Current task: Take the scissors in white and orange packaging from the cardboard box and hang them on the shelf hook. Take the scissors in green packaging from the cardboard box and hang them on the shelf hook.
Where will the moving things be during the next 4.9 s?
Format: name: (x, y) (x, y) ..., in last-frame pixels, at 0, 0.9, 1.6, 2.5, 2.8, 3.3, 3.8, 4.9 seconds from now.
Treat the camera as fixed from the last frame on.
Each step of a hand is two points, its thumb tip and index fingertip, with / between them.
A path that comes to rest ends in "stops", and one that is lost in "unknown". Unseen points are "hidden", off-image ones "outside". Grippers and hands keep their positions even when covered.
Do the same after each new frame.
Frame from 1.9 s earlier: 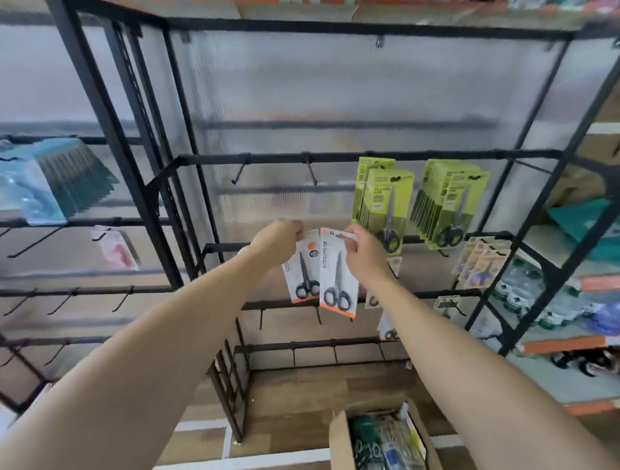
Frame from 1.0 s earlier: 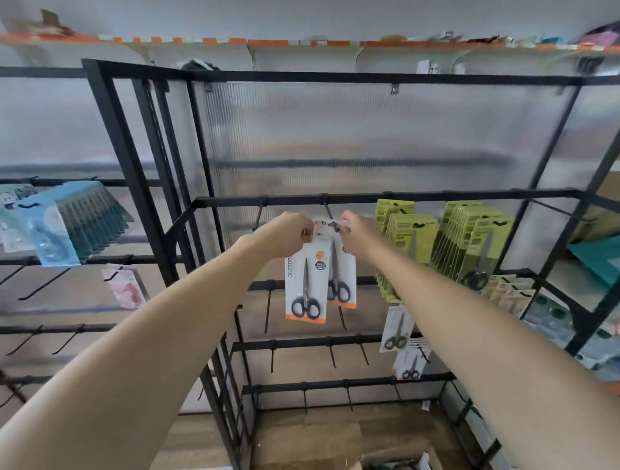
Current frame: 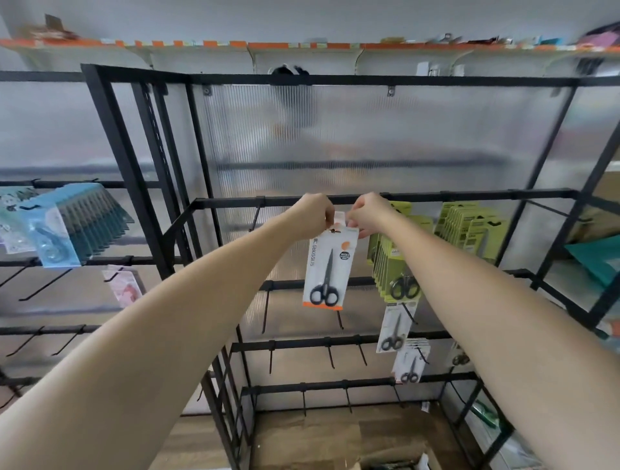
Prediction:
white and orange scissors pack: (325, 241) (313, 242) stops
white and orange scissors pack: (329, 268) (326, 252) stops
left hand: (324, 221)/(327, 224) (322, 314)/(319, 312) outside (409, 468)/(407, 458) outside outside outside outside/(396, 464)
right hand: (352, 213)/(350, 217) (335, 321)/(334, 313) outside outside outside outside outside outside

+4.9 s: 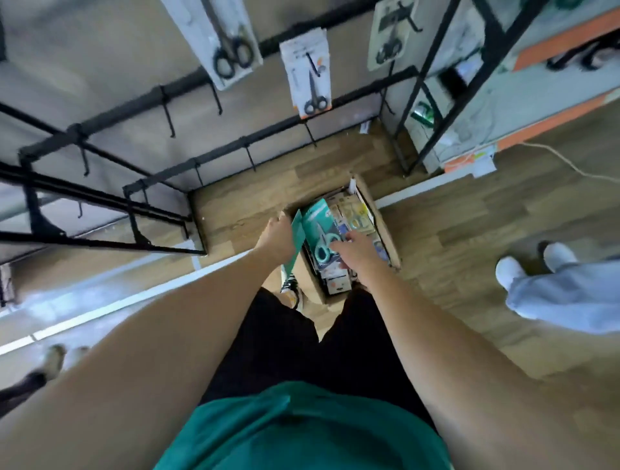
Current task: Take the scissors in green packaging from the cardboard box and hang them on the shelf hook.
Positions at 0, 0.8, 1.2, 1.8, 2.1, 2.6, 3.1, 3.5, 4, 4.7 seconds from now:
green scissors pack: (322, 233) (225, 249) (186, 252) (107, 252) (114, 229) (102, 221) (92, 225) (100, 229) (89, 250) (53, 215)
green scissors pack: (294, 242) (201, 269) (158, 253) (105, 278) (94, 253) (87, 247) (70, 235) (64, 239) (64, 241) (53, 234)
left hand: (282, 244)/(285, 222) (157, 280)/(171, 264) (99, 278)/(88, 267) (15, 277)/(31, 264) (3, 246)/(24, 233) (16, 216)/(42, 206) (5, 203)/(26, 191) outside/(9, 200) outside/(13, 201) outside
right hand: (332, 246)/(336, 245) (233, 253)/(222, 252) (182, 244)/(192, 211) (110, 240)/(114, 237) (109, 217)/(120, 215) (78, 182)/(89, 198) (72, 183)/(66, 167) (70, 170)/(72, 173) (68, 209)/(63, 204) (28, 172)/(39, 175)

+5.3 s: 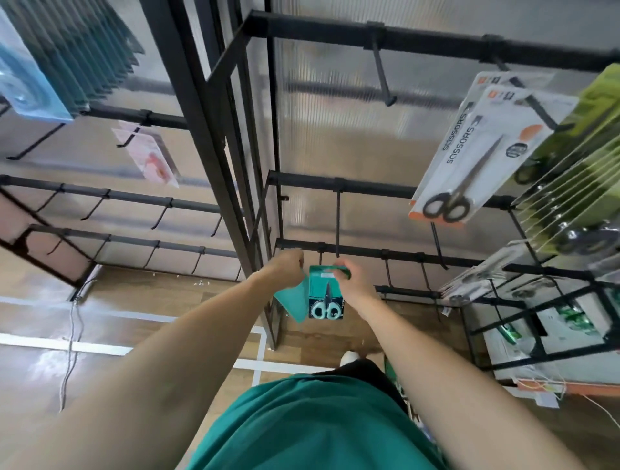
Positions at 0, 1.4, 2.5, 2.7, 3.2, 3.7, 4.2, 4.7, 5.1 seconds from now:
green scissors pack: (326, 292) (338, 234) (338, 229) (338, 229) (338, 229) (338, 229) (338, 229) hidden hidden
green scissors pack: (294, 298) (295, 273) (331, 295) (329, 298) (327, 280) (326, 284) (323, 283) (333, 231) (329, 232)
left hand: (300, 269)/(301, 266) (300, 251)/(302, 246) (314, 271)/(312, 269) (322, 274)/(324, 267) (331, 256)/(330, 257) (321, 256)/(322, 253) (327, 254)/(327, 252) (324, 230)/(314, 236) (334, 312)/(322, 308)
right hand: (335, 269)/(332, 265) (350, 217)/(359, 226) (345, 283)/(339, 270) (342, 288)/(339, 276) (351, 281)/(343, 269) (353, 278)/(343, 269) (352, 279)/(346, 270) (364, 263)/(362, 260) (355, 314)/(357, 300)

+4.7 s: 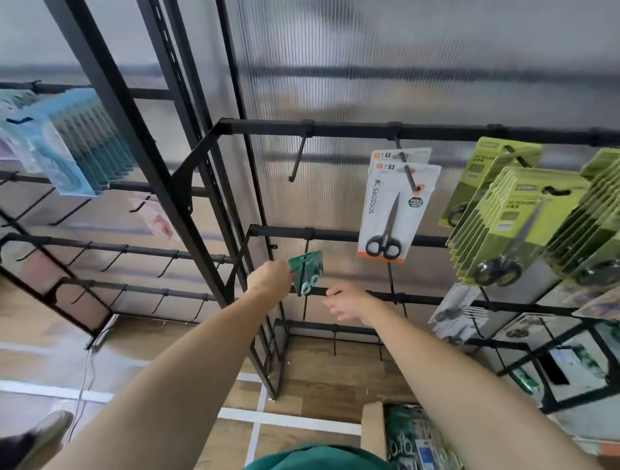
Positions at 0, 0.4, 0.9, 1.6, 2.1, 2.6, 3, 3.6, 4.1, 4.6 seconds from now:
green scissors pack: hidden hidden hidden hidden hidden hidden hidden (404, 425) (408, 440) (437, 457)
green scissors pack: (400, 433) (400, 433) (400, 433) (400, 433) (400, 433) (400, 433) (400, 433) (385, 422) (385, 422) (402, 433)
left hand: (288, 273)/(281, 277) (299, 347)/(292, 344) (355, 423)/(350, 406) outside/(445, 446) (460, 463)/(453, 448) (414, 443)/(413, 437) (397, 435)/(405, 441) (393, 432)/(394, 439) (393, 436)/(394, 441) (415, 427)/(421, 439)
right hand: (324, 300)/(326, 298) (322, 350)/(327, 338) (374, 458)/(384, 443) outside outside (426, 462)/(432, 466) (411, 455)/(418, 451) (407, 455)/(413, 448) (409, 464)/(411, 467) outside

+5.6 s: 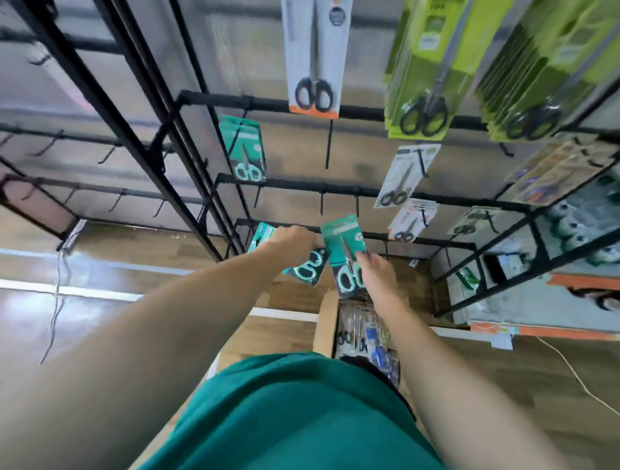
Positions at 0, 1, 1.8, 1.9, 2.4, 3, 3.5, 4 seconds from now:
green scissors pack: (346, 255) (253, 211) (251, 195) (251, 188) (247, 146) stops
green scissors pack: (288, 254) (203, 206) (193, 201) (195, 201) (215, 215) (246, 212) (241, 208) (250, 192)
left hand: (304, 244)/(306, 244) (210, 199)/(210, 199) (200, 191)/(196, 192) (200, 191)/(196, 192) (206, 214)/(207, 215) (226, 249)/(239, 247) (211, 179)/(213, 164) (217, 158)/(225, 155)
right hand: (360, 253)/(355, 265) (248, 202)/(242, 200) (244, 180)/(248, 180) (243, 174)/(246, 175) (235, 185)/(229, 187) (239, 188)/(237, 185) (232, 182)/(231, 177) (236, 164)/(240, 162)

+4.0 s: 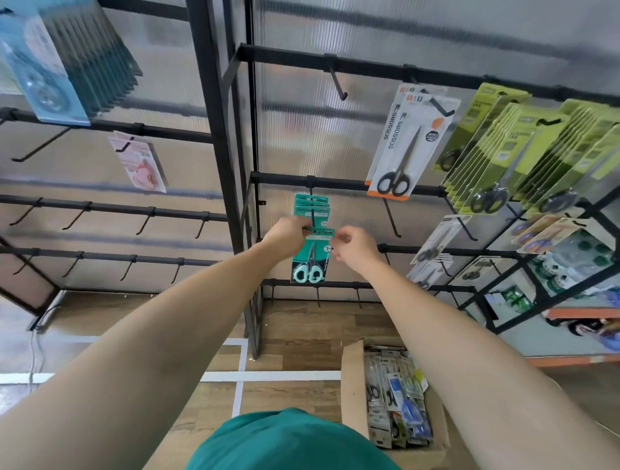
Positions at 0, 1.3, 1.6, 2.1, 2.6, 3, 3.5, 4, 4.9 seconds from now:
green scissors pack: (313, 257) (293, 236) stops
clear pack of black scissors: hidden hidden hidden hidden hidden hidden (383, 380) (389, 402) (396, 408)
left hand: (308, 232)/(311, 229) (391, 352)/(380, 347) (437, 381)/(432, 370) (442, 385)/(435, 376) (386, 385)/(385, 382) (369, 373)/(370, 375) (369, 378)/(370, 379) (372, 379)/(373, 383) (381, 387)/(381, 392)
right hand: (330, 238)/(330, 235) (407, 376)/(409, 374) (450, 399)/(455, 396) (448, 423)/(447, 414) (398, 416)/(398, 412) (380, 403)/(385, 397) (380, 406)/(382, 403) (392, 420)/(389, 415) (403, 423)/(399, 419)

